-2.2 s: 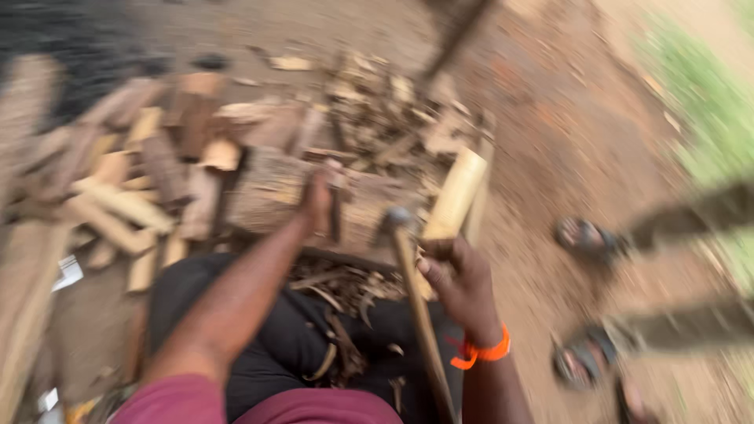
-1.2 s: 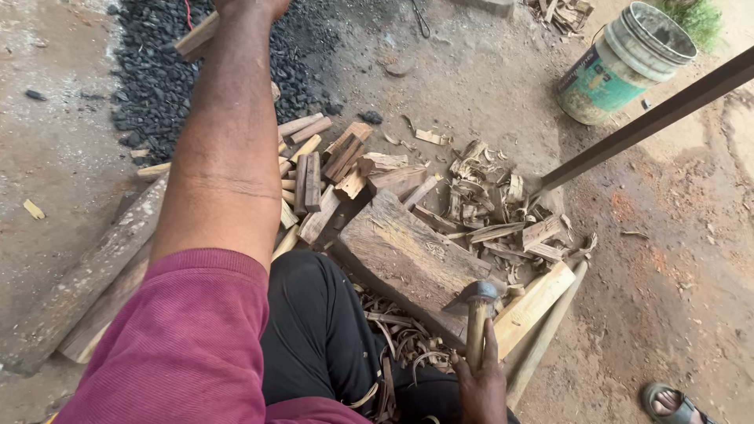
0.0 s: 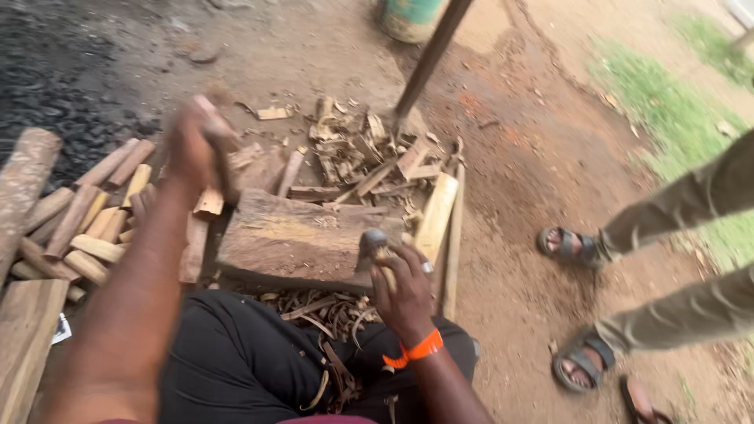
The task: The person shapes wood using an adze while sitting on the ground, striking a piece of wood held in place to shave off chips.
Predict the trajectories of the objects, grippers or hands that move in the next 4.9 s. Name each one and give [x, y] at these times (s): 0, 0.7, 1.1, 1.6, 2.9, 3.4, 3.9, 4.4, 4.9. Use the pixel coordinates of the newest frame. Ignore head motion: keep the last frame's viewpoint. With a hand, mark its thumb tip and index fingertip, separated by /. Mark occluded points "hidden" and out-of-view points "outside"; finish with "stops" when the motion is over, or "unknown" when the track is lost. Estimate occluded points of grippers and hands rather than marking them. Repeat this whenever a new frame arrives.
adze with wooden handle: [384, 271] [377, 267] [381, 265] [390, 279] [388, 268] [373, 295] [435, 297] [435, 297] [369, 244]
short dark brown wood piece: [219, 153] [298, 231] [315, 245] [279, 197] [326, 249] outside [191, 266] [295, 191] [314, 200]
left hand: [196, 106]/[225, 113] [285, 212]/[302, 220] [305, 213]/[319, 225] [214, 177]/[248, 165] [297, 214]/[316, 223] [100, 72]/[129, 75] [312, 155]/[327, 161] [309, 142]/[325, 147] [299, 154]/[327, 170]
right hand: [372, 267]/[378, 256] [376, 311]/[384, 265] [382, 306]/[389, 261] [383, 308]/[399, 262] [361, 290]/[366, 287] [363, 291]/[369, 286] [629, 291]/[616, 278] [731, 317]/[706, 308] [389, 293]/[405, 233]

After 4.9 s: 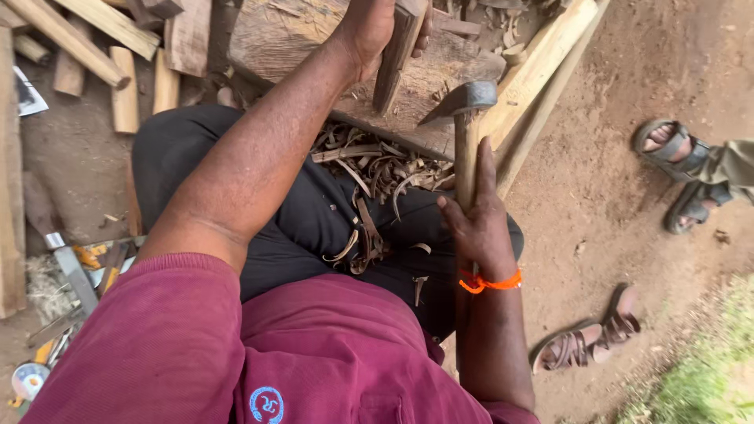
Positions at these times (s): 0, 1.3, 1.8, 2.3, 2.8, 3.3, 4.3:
adze with wooden handle: [467, 159] [395, 142] [444, 141] [444, 104] [440, 107] [430, 129] [396, 134]
short dark brown wood piece: [397, 57] hidden [396, 89] [405, 102] stops
right hand: [443, 205]/[490, 144] [415, 158]/[418, 98] [444, 202]/[466, 140] [452, 196]/[482, 127] [447, 192]/[472, 120] [444, 205]/[467, 143] [422, 205]/[431, 141]

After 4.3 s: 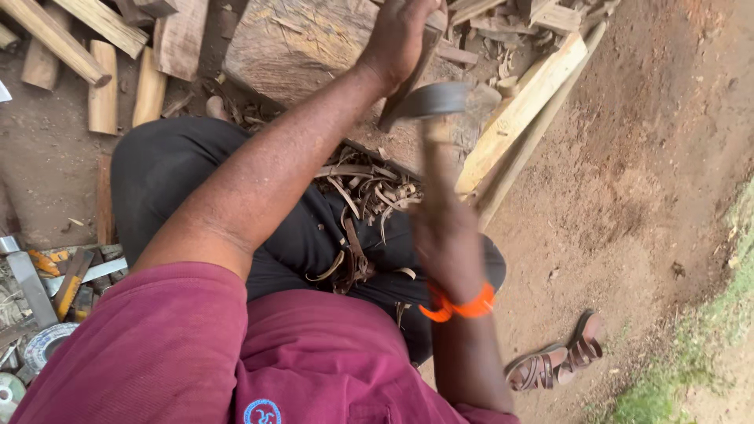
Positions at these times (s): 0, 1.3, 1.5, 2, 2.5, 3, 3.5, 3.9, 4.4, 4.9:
adze with wooden handle: [437, 153] [543, 162] [446, 152] [457, 149] [435, 159] [459, 173] [462, 184] [479, 179] [480, 172] [585, 171]
short dark brown wood piece: [412, 73] [424, 81] [417, 88] [421, 82] [418, 78] [400, 66] [389, 88] [400, 73] [431, 80] [425, 97]
left hand: outside/[434, 16] [467, 25]/[450, 31] [463, 23]/[454, 29] [461, 34]/[455, 44] [455, 26]/[447, 38] [412, 27]/[408, 44] [412, 27]/[414, 33] [422, 14]/[419, 19] [454, 19]/[459, 34] [454, 48]/[456, 63]
right hand: [426, 211]/[454, 145] [469, 216]/[524, 152] [439, 210]/[464, 142] [446, 200]/[483, 131] [428, 212]/[453, 143] [417, 218]/[430, 159] [414, 218]/[433, 155] [416, 204]/[454, 147] [447, 210]/[480, 150] [500, 229]/[588, 166]

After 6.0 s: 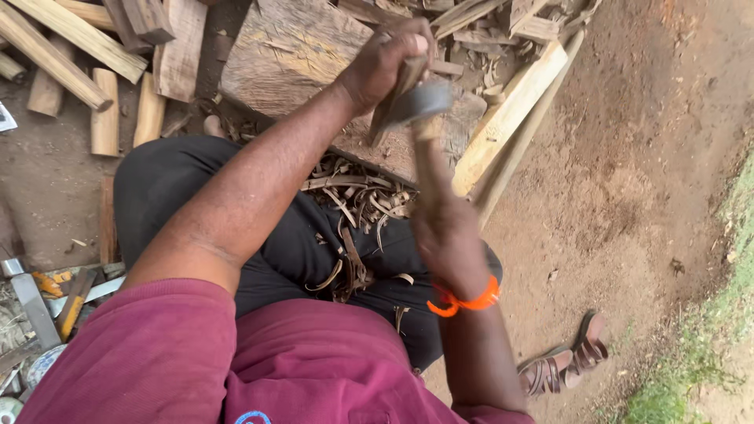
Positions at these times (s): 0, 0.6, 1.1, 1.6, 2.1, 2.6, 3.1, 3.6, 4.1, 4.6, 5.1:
adze with wooden handle: [429, 153] [423, 175] [415, 169] [407, 170] [420, 218] [420, 218] [420, 218] [423, 194] [455, 156] [464, 141] [451, 146]
short dark brown wood piece: [397, 94] [394, 97] [385, 91] [383, 81] [372, 80] [375, 87] [378, 93] [382, 93] [379, 97] [385, 106] [384, 102]
left hand: [421, 46]/[424, 58] [411, 37]/[416, 51] [406, 32]/[412, 42] [394, 20]/[406, 17] [378, 24]/[388, 36] [384, 30]/[392, 45] [387, 38]/[395, 54] [388, 33]/[399, 51] [391, 38]/[402, 46] [412, 51]/[412, 56] [406, 43]/[411, 50]
right hand: [427, 216]/[446, 142] [424, 221]/[441, 148] [411, 216]/[433, 146] [400, 212]/[413, 151] [428, 191]/[473, 138] outside [405, 155]/[406, 129] [401, 231]/[430, 182] [435, 223]/[454, 163] [437, 216]/[486, 148] [435, 215]/[477, 149]

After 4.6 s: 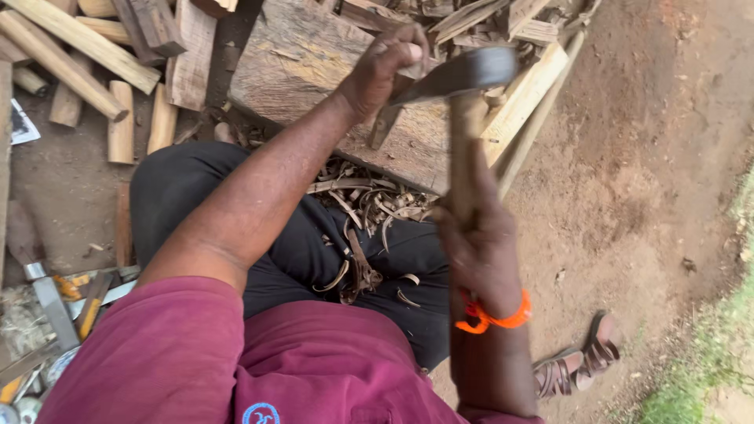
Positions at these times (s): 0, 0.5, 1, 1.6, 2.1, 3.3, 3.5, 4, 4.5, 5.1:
adze with wooden handle: [467, 135] [455, 142] [419, 163] [440, 151] [435, 151] [452, 130] [563, 132] [470, 142] [477, 138] [443, 147]
short dark brown wood piece: [391, 108] [390, 105] [387, 97] [391, 93] [387, 84] [388, 107] [391, 108] [387, 102] [384, 100] [377, 87]
left hand: [416, 54]/[416, 59] [410, 47]/[414, 54] [402, 41]/[407, 48] [399, 33]/[411, 21] [394, 23]/[405, 32] [407, 49]/[410, 58] [408, 49]/[407, 62] [402, 38]/[407, 52] [390, 32]/[399, 45] [377, 19]/[392, 30]
right hand: [444, 211]/[489, 143] [442, 211]/[481, 145] [419, 213]/[447, 152] [429, 218]/[459, 151] [423, 220]/[449, 160] [433, 207]/[468, 132] [479, 229]/[560, 164] [446, 227]/[483, 163] [447, 227]/[487, 158] [430, 221]/[453, 160]

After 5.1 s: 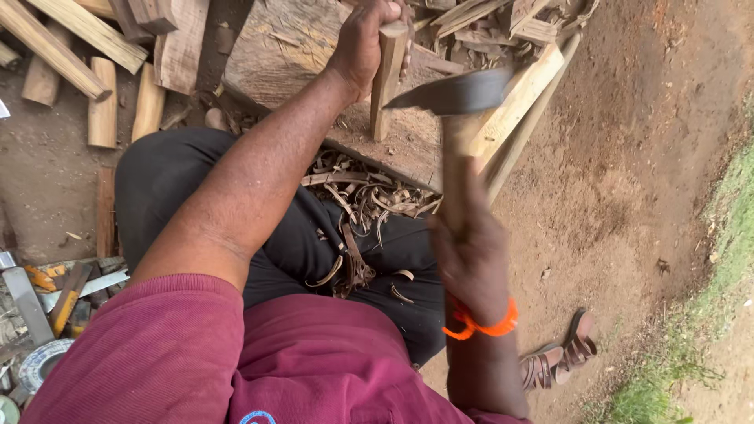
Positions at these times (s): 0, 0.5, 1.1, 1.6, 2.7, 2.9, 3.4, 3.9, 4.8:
adze with wooden handle: [459, 147] [455, 163] [566, 134] [512, 133] [511, 136] [496, 137] [472, 146] [449, 149] [559, 134]
short dark brown wood piece: [386, 80] [395, 99] [397, 100] [395, 99] [402, 94] [395, 95] [390, 91] [391, 83] [398, 100]
left hand: [393, 9]/[406, 22] [425, 38]/[424, 47] [423, 45]/[423, 55] [422, 47]/[428, 54] [419, 34]/[423, 47] [416, 39]/[421, 51] [404, 27]/[413, 36] [405, 13]/[413, 24] [430, 51]/[423, 54]
right hand: [435, 220]/[465, 161] [440, 225]/[473, 160] [483, 225]/[550, 160] [476, 224]/[522, 164] [462, 224]/[517, 155] [448, 219]/[487, 153] [450, 217]/[492, 160] [433, 218]/[461, 161] [474, 222]/[550, 159]

